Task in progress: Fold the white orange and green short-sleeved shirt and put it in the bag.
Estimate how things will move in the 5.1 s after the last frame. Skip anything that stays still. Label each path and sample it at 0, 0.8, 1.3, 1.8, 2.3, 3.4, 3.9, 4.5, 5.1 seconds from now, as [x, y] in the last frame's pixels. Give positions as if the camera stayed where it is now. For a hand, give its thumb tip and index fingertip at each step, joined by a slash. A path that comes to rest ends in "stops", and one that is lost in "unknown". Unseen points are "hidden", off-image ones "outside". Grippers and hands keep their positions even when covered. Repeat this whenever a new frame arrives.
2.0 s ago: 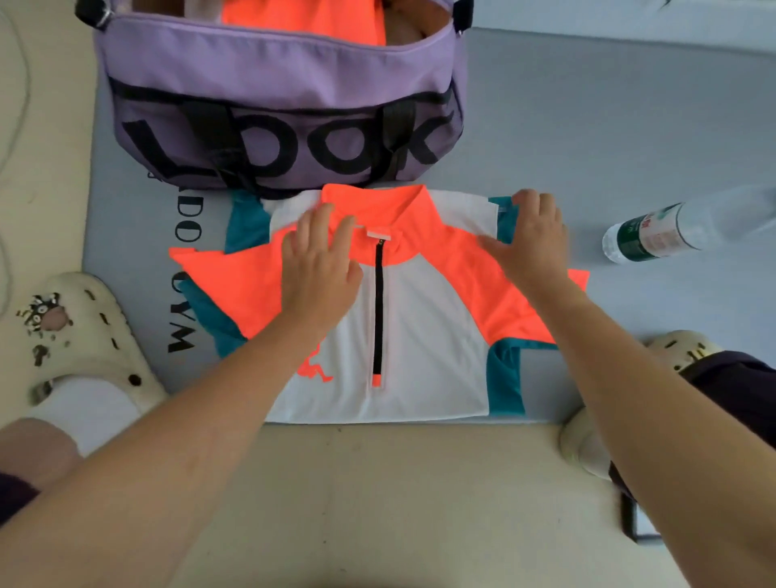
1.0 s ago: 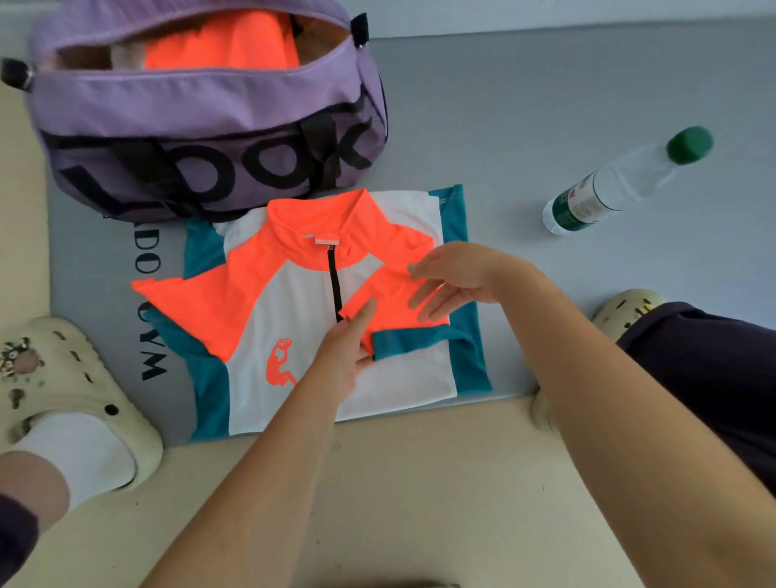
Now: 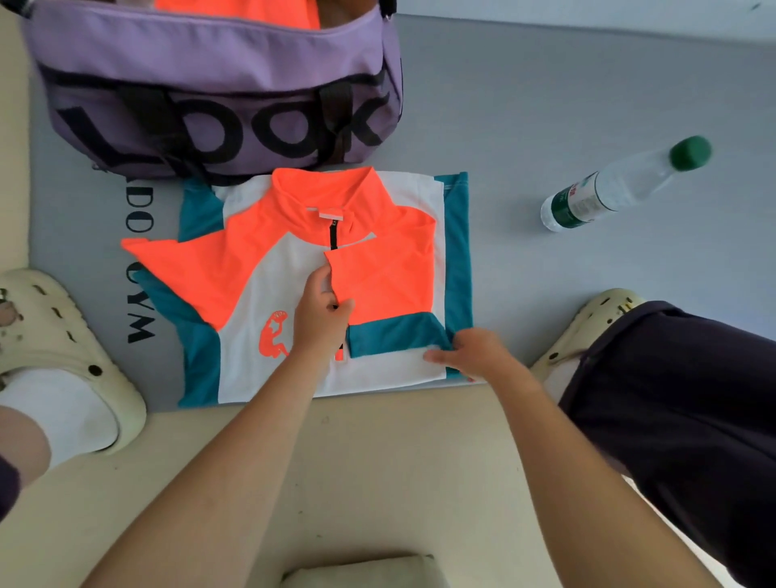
white, orange and green short-sleeved shirt: [330, 285] [333, 283] [350, 287] stops
left hand: [349, 303]/[337, 267] [358, 315]/[348, 274] [270, 273]/[255, 252] [211, 270]/[185, 271] [177, 312]/[146, 321] [275, 260]/[273, 255] [249, 245]/[243, 243] [290, 296]/[285, 271] [305, 317]/[289, 272]
right hand: [426, 353]/[459, 361] [466, 303]/[473, 311] [371, 292]/[391, 270] [308, 309]/[328, 283] [313, 299]/[329, 283] [367, 291]/[362, 306] [361, 281]/[365, 265] [318, 306]/[337, 313] [349, 321]/[359, 316]

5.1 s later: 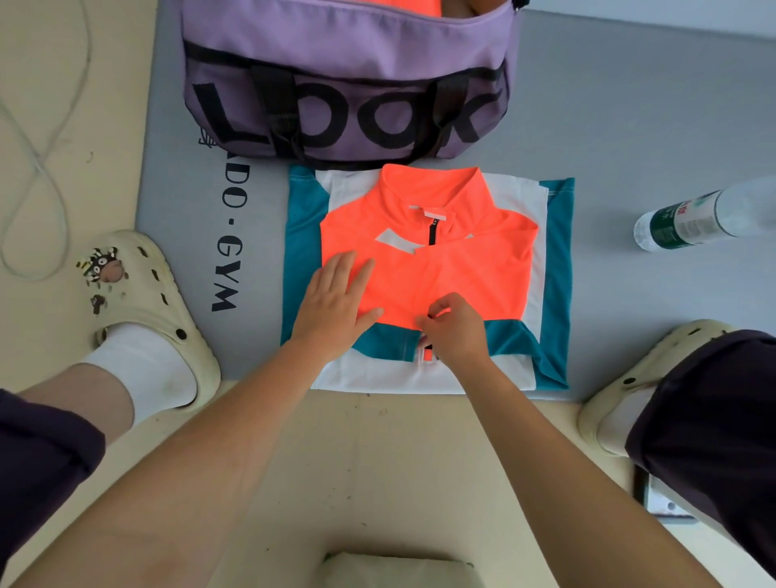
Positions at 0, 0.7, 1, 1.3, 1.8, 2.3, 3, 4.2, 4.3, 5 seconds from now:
white, orange and green short-sleeved shirt: [428, 281] [429, 282] [430, 282] [431, 284] [424, 282] [433, 285] [417, 280] [347, 287] [360, 287] [440, 316]
left hand: [377, 308]/[366, 262] [334, 303]/[323, 316] [342, 318]/[326, 322] [340, 319]/[326, 322] [409, 310]/[392, 287] [569, 329]/[549, 333] [508, 323]/[503, 325] [301, 318]/[280, 310] [315, 306]/[284, 269] [399, 280]/[381, 264]
right hand: [420, 318]/[431, 314] [437, 273]/[446, 279] [429, 260]/[444, 261] [442, 257]/[453, 257] [520, 322]/[573, 327] [543, 353]/[536, 343] [512, 236]/[525, 239] [393, 306]/[406, 318] [408, 301]/[414, 308] [479, 242]/[497, 238]

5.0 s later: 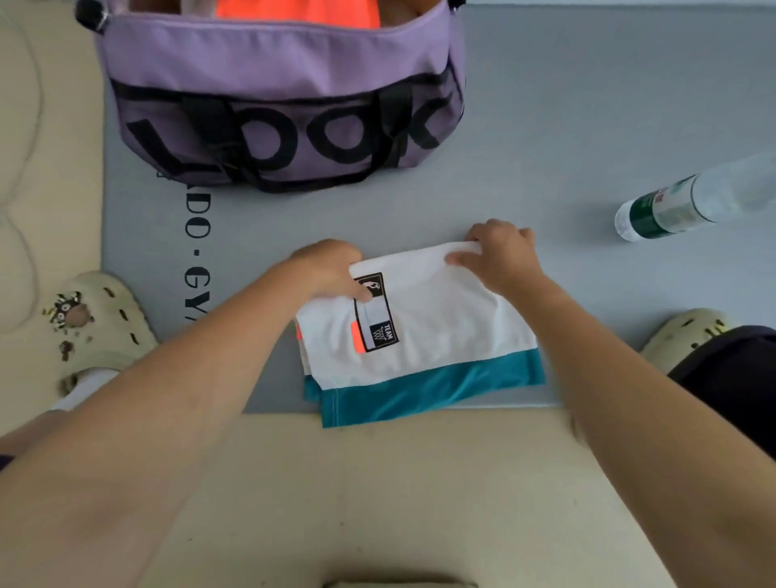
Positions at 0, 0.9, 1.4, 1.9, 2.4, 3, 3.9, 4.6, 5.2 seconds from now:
white, orange and green short-sleeved shirt: [418, 330] [398, 299] [399, 300] [395, 301] [405, 316] [428, 327] [413, 321] [407, 293] [404, 316]
left hand: [372, 297]/[352, 282] [309, 313]/[290, 319] [294, 297]/[282, 281] [352, 287]/[338, 245] [394, 269]/[415, 221] [386, 325]/[367, 338] [374, 314]/[370, 307] [353, 300]/[350, 276] [326, 286]/[335, 274]
right hand: [452, 249]/[473, 243] [489, 317]/[504, 330] [501, 311]/[517, 317] [419, 231]/[435, 206] [464, 314]/[481, 326] [457, 332]/[486, 330] [479, 320]/[492, 324] [481, 297]/[472, 271] [482, 264]/[479, 269]

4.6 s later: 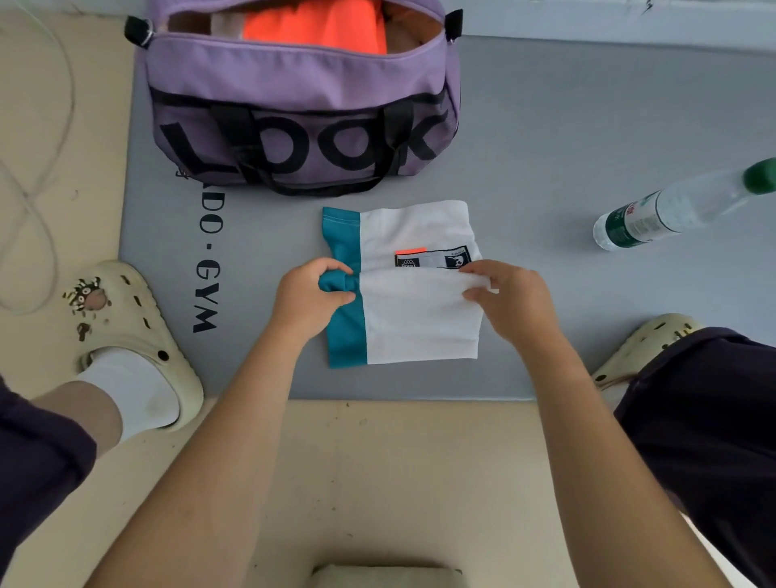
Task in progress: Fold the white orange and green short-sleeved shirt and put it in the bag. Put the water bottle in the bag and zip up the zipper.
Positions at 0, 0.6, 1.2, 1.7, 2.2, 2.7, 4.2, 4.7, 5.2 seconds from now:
white, orange and green short-sleeved shirt: [403, 289] [401, 306] [390, 304] [339, 110] [302, 36] [314, 67] [412, 169] stops
clear water bottle with green cap: [681, 207] [681, 207] [681, 207] [681, 207] [681, 207] [681, 207] [681, 207] [681, 207] [733, 182]
purple duffel bag: [303, 92] [303, 92] [303, 92] [303, 92] [303, 92] [303, 92] [424, 177] [417, 216] [417, 216]
left hand: [353, 292]/[351, 270] [331, 274]/[339, 262] [356, 291]/[342, 303] [247, 80]/[240, 58] [245, 2]/outside [272, 57]/[248, 67] [354, 102]/[285, 7] [678, 180]/[620, 211] [681, 172]/[661, 186]
right hand: [469, 293]/[462, 269] [469, 259]/[467, 264] [427, 282]/[441, 310] [411, 57]/[402, 63] outside/[333, 2] [336, 44]/[366, 71] [581, 101]/[618, 54] [723, 200]/outside [760, 154]/outside

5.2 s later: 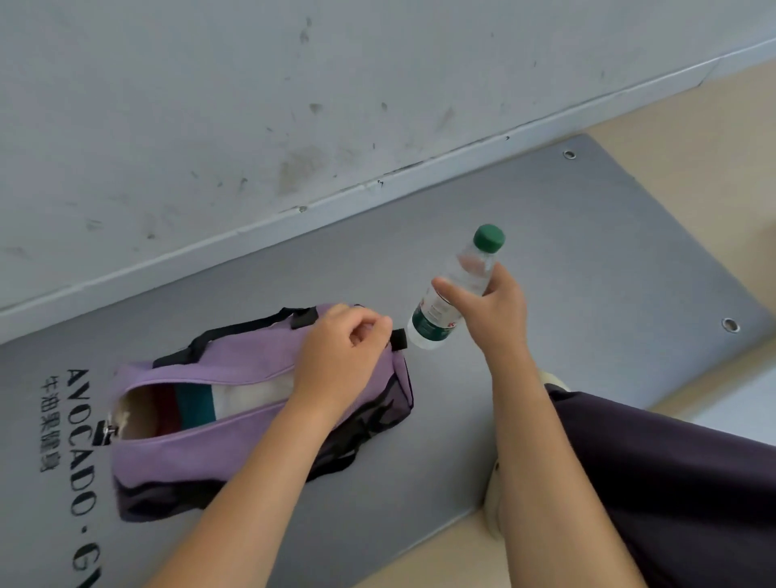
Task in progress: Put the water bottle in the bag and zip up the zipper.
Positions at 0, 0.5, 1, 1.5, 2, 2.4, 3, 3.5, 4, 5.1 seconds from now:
clear water bottle with green cap: [455, 289] [289, 421] [333, 403] [254, 385] [291, 363] [259, 389] [278, 450] [275, 458] stops
purple duffel bag: [261, 412] [261, 412] [277, 405] [260, 409] [271, 393] [266, 401] [260, 399] [273, 389] [268, 391] [244, 403]
left hand: [386, 320]/[387, 329] [246, 560]/[319, 477] [227, 440]/[201, 405] [193, 440]/[186, 434] [243, 469]/[245, 496] [203, 468]/[203, 501] [214, 430]/[208, 453] [140, 410]/[115, 398] [153, 421]/[142, 400] [94, 435]/[93, 433]
right hand: [437, 279]/[458, 269] [221, 443]/[204, 423] [279, 442]/[291, 408] [198, 427]/[208, 398] [244, 386]/[254, 370] [209, 442]/[225, 398] [241, 461]/[257, 425] [252, 466]/[265, 431] [143, 434]/[142, 415] [99, 422]/[104, 424]

